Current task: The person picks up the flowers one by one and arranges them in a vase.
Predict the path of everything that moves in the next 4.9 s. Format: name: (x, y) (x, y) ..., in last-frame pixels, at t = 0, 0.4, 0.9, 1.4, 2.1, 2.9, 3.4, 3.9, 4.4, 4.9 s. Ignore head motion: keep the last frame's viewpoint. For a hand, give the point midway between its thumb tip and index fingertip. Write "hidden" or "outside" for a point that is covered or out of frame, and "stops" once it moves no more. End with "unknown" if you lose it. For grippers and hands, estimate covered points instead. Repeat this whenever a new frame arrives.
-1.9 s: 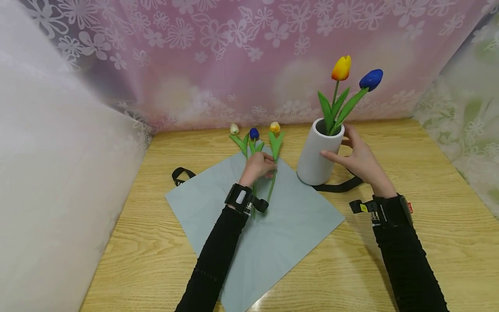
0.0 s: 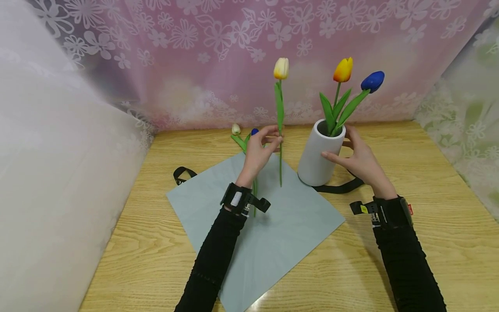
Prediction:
pale yellow tulip: (281, 116) (280, 106) (281, 90) (306, 46) (309, 60) (319, 100) (322, 110) stops
left hand: (285, 133) (287, 128) (296, 118) (320, 73) (322, 88) (325, 119) (322, 115) (305, 117) (260, 131) (246, 146)

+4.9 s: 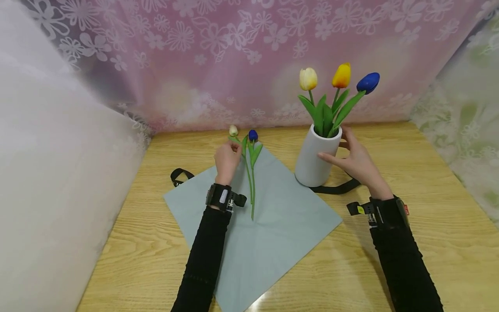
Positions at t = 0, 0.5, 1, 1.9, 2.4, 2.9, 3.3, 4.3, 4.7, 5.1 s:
white tulip: (246, 160) (246, 156) (246, 160) (260, 150) (261, 136) (259, 122) (261, 113) (304, 62) (320, 38) (317, 70)
left hand: (244, 147) (249, 161) (249, 164) (263, 151) (265, 141) (265, 131) (268, 126) (309, 82) (324, 59) (322, 89)

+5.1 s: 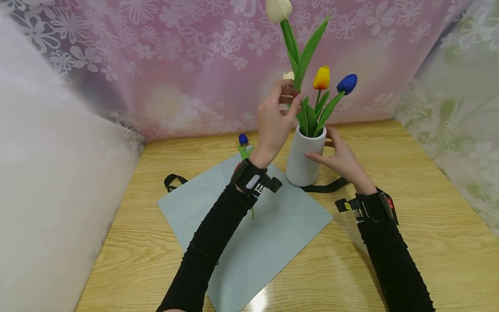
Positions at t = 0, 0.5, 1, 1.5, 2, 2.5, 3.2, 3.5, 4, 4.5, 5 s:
white tulip: (298, 74) (294, 106) (289, 120) stops
blue tulip: (246, 156) (246, 156) (246, 156) (246, 156) (246, 156) (246, 156) (237, 166) (237, 167) (241, 166) (244, 155) (239, 141)
left hand: (303, 91) (303, 120) (302, 127) (295, 129) (254, 133) (245, 157) (249, 172) (251, 176) (253, 173) (259, 159) (260, 147)

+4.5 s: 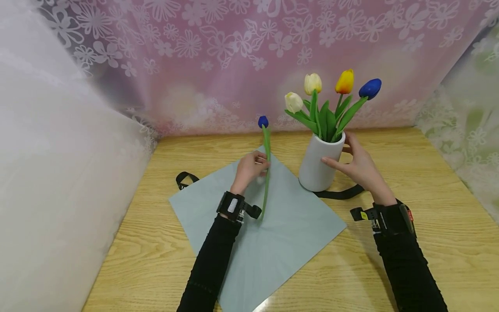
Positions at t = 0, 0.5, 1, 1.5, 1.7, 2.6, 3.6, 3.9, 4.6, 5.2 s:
blue tulip: (268, 160) (270, 146) (269, 130) (263, 116) (266, 112) (338, 76) (346, 88) (346, 98) (342, 121) (340, 122)
left hand: (272, 161) (275, 149) (273, 139) (272, 132) (276, 131) (338, 103) (345, 111) (343, 120) (343, 127) (330, 125)

